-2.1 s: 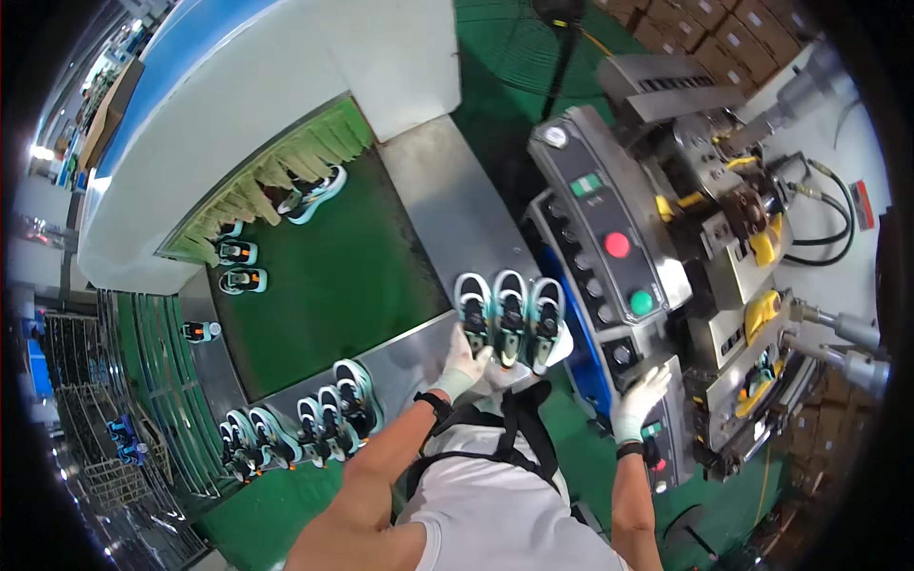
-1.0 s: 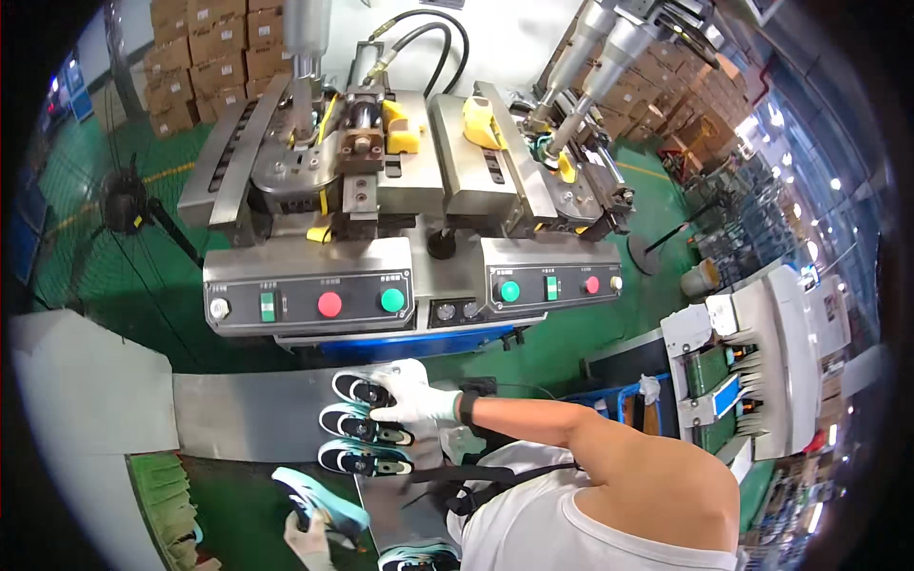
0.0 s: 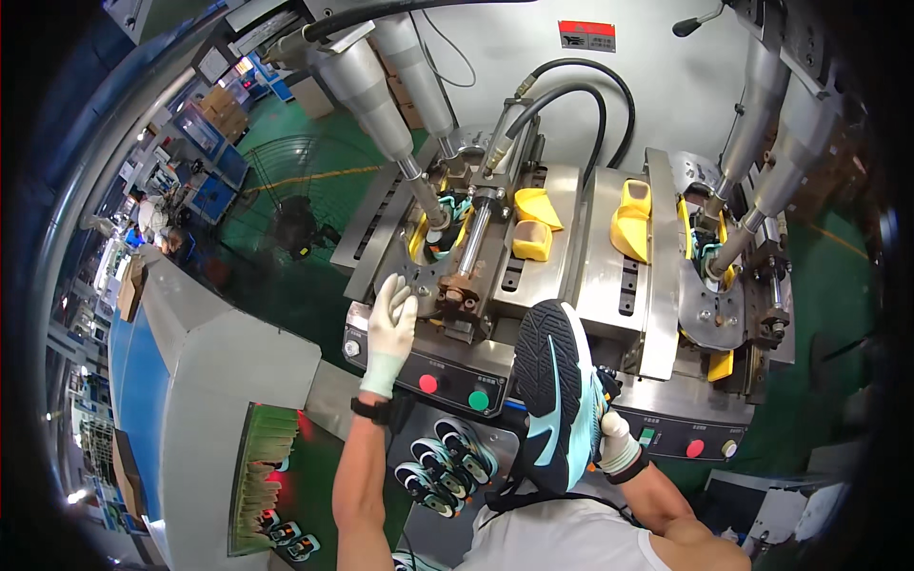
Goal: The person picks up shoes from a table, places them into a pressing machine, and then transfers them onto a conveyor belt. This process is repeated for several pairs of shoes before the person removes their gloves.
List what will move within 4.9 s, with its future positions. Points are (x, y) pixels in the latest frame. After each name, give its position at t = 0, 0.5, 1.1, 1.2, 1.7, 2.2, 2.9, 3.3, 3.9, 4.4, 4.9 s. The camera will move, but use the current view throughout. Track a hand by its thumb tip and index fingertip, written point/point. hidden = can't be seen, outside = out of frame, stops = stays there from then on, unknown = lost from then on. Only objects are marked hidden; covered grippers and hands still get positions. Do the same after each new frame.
black and mint sneaker: (424, 490) (424, 490) (424, 490) (424, 490) (424, 490) (424, 490) (414, 485) (425, 508) outside hidden hidden
black and mint sneaker: (560, 395) (571, 369) (541, 348) (513, 348) (490, 225) (443, 251) (400, 297) hidden hidden hidden hidden
black and mint sneaker: (447, 224) (457, 232) (447, 244) (420, 259) (355, 451) (403, 515) (397, 523) (387, 508) outside hidden hidden
left hand: (414, 303)/(395, 277) (442, 247)/(422, 231) (432, 245)/(435, 248) (404, 266)/(414, 261) (358, 482)/(350, 472) (438, 527)/(418, 528) (428, 527)/(420, 524) (416, 529)/(400, 515) outside/(655, 570) (767, 563)/(791, 541) (589, 511)/(592, 495)
right hand: (596, 425)/(558, 397) (601, 410)/(578, 380) (563, 392)/(565, 355) (541, 381)/(541, 361) (488, 224)/(495, 220) (432, 233)/(436, 233) (436, 489)/(429, 459) (441, 506)/(460, 485) outside unknown

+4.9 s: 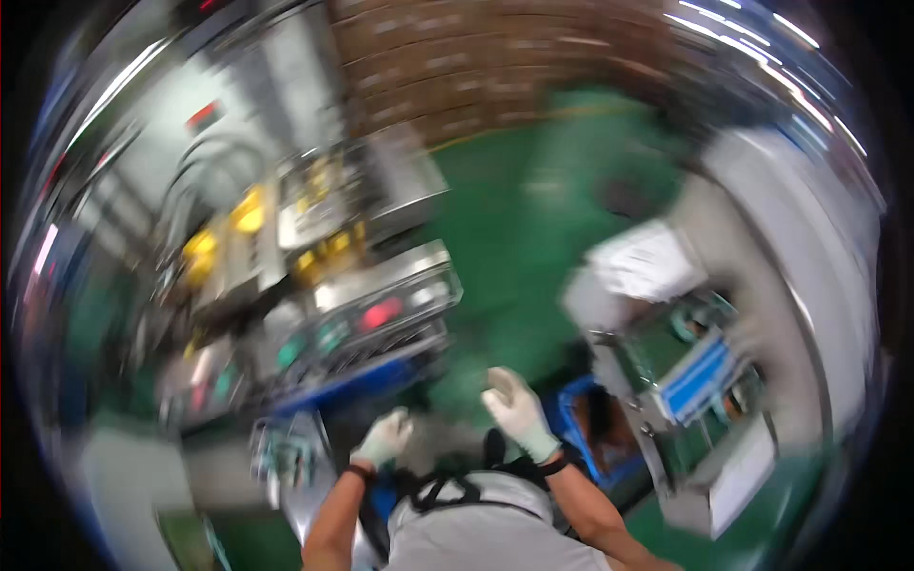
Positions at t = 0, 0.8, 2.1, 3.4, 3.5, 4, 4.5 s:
black and mint sneaker: (262, 180) (262, 180) (262, 180) (279, 504) (277, 513) (281, 481) (281, 481)
black and mint sneaker: hidden outside (413, 306) (361, 201) (367, 189) (373, 171) (373, 171)
left hand: (411, 425)/(405, 412) outside (311, 240)/(299, 228) (294, 536)/(287, 539) (297, 528)/(290, 533) (306, 498)/(293, 501) (229, 548)/(216, 547)
right hand: (485, 398)/(497, 370) (420, 419)/(425, 402) (428, 319)/(418, 318) (340, 219)/(344, 221) (346, 203)/(351, 204) (352, 350)/(328, 312) (449, 370)/(440, 340)

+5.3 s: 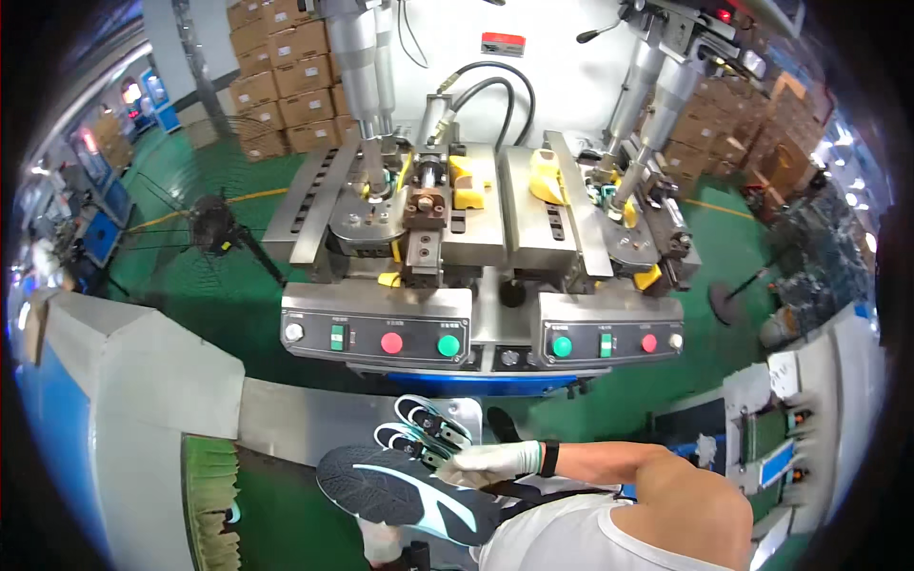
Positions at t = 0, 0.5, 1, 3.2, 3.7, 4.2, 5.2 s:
black and mint sneaker: (383, 180) (383, 180) (383, 180) (383, 517) (385, 517) (369, 554) (782, 429)
black and mint sneaker: (404, 444) (404, 444) (404, 444) (404, 444) (404, 444) (403, 483) (765, 500)
black and mint sneaker: (407, 495) (541, 314) (531, 297) (369, 232) (331, 263) (331, 263) hidden
left hand: (382, 500)/(375, 479) (440, 357)/(420, 339) (379, 281)/(357, 262) (416, 511)/(401, 525) (414, 518)/(405, 525) (395, 557)/(384, 558) (754, 449)/(764, 420)
right hand: (457, 460)/(436, 473) (582, 333)/(543, 330) (570, 311)/(542, 306) (364, 226)/(368, 209) (418, 435)/(389, 398) (413, 497)/(415, 473) (757, 506)/(770, 509)

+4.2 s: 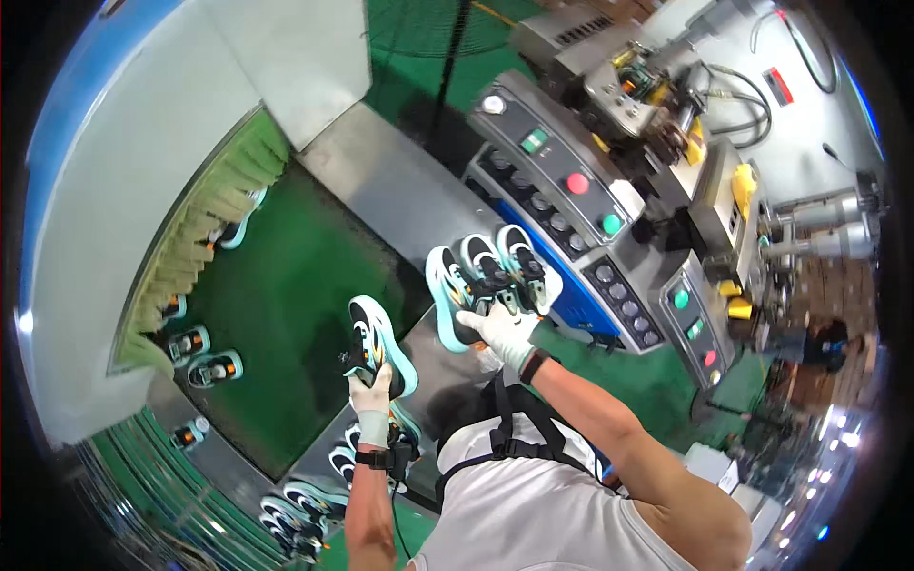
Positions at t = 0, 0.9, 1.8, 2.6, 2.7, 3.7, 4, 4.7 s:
black and mint sneaker: (378, 347) (706, 525) hidden hidden hidden (707, 526) stops
black and mint sneaker: (453, 297) (642, 567) hidden hidden hidden (672, 569) stops
black and mint sneaker: (792, 245) (792, 245) (792, 245) (792, 245) (792, 245) (792, 245) (726, 248) (682, 297)
black and mint sneaker: (214, 370) hidden hidden (222, 372) (224, 374) (726, 370) (719, 389) (724, 249)
left hand: (389, 366)/(371, 359) (677, 516)/(697, 503) (510, 331)/(503, 317) (218, 372)/(213, 371) (224, 370)/(219, 369) (741, 274)/(743, 250) (709, 246)/(708, 222) (634, 292)/(631, 274)
right hand: (464, 317)/(477, 297) (637, 564)/outside (623, 407)/(625, 395) (600, 377)/(603, 375) (591, 372)/(595, 365) (712, 391)/(699, 377) (705, 406)/(693, 398) (721, 246)/(721, 247)

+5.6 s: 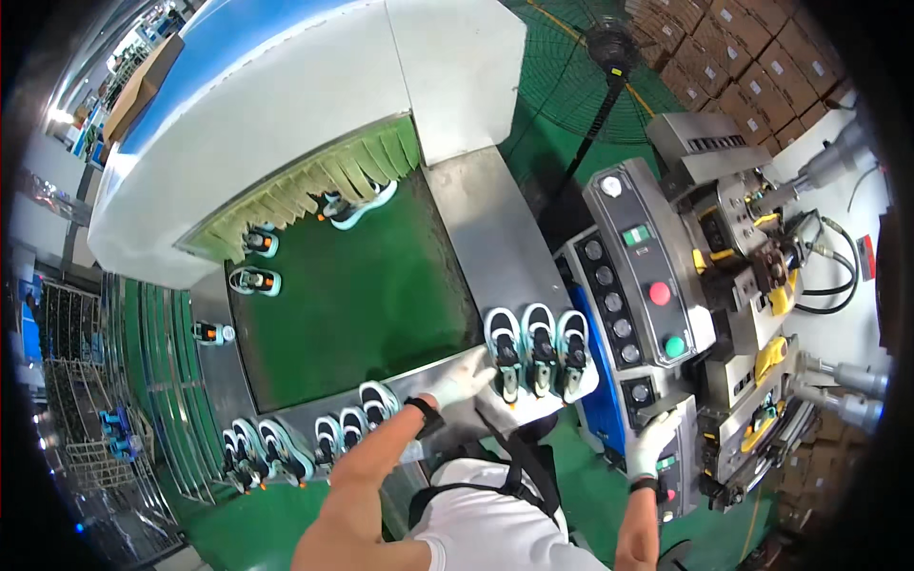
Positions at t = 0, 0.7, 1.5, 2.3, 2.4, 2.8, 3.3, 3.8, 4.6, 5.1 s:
black and mint sneaker: hidden hidden (764, 223) (764, 223) (764, 223) (720, 208) (724, 217) (643, 251) (448, 363) (455, 353)
black and mint sneaker: (358, 204) (382, 219) (648, 395) (751, 420) (743, 423) (735, 415) (736, 408) (764, 246) (713, 216) (736, 221)
left hand: (494, 364)/(481, 336) (376, 237)/(368, 222) (633, 335)/(641, 301) (719, 262)/(723, 232) (727, 250)/(732, 224) (710, 216)/(701, 193) (723, 212)/(721, 188) (603, 251)/(594, 221) (454, 387)/(428, 369) (463, 382)/(442, 369)
right hand: (639, 431)/(675, 410) (580, 516)/(587, 517) (644, 433)/(623, 392) (719, 447)/(723, 412) (710, 450)/(717, 417) (698, 453)/(711, 422) (711, 440)/(715, 415) (752, 257)/(749, 242) (703, 215)/(704, 220) (721, 213)/(718, 211)

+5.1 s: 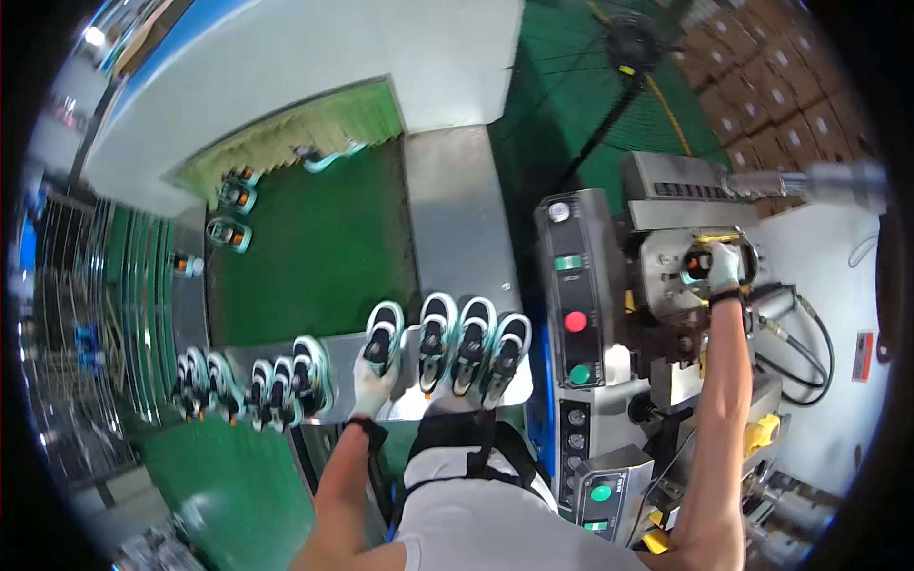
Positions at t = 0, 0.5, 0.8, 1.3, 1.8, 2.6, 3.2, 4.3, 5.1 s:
black and mint sneaker: (436, 341) (436, 341) (431, 342) (460, 447) outside outside stops
black and mint sneaker: (381, 340) (367, 356) (334, 346) (439, 405) outside outside stops
black and mint sneaker: (720, 481) (720, 481) (720, 481) (720, 481) (720, 481) (720, 481) (720, 481) (720, 481) (697, 462)
black and mint sneaker: (711, 264) (677, 261) (677, 261) hidden hidden hidden hidden hidden hidden
black and mint sneaker: (228, 234) (228, 234) (228, 234) (228, 234) (228, 234) (228, 234) (228, 234) (428, 359) (522, 531)
left hand: (387, 369)/(370, 352) (386, 376)/(373, 358) (345, 369)/(343, 369) (409, 419)/(402, 409) outside outside (261, 294)/(241, 288) (415, 412)/(431, 402) (688, 464)/(708, 434)
right hand: (698, 251)/(696, 248) (542, 369)/(577, 332) (427, 356)/(454, 334) (454, 449)/(482, 445) outside outside (479, 480)/(499, 475) (403, 409)/(430, 392) outside

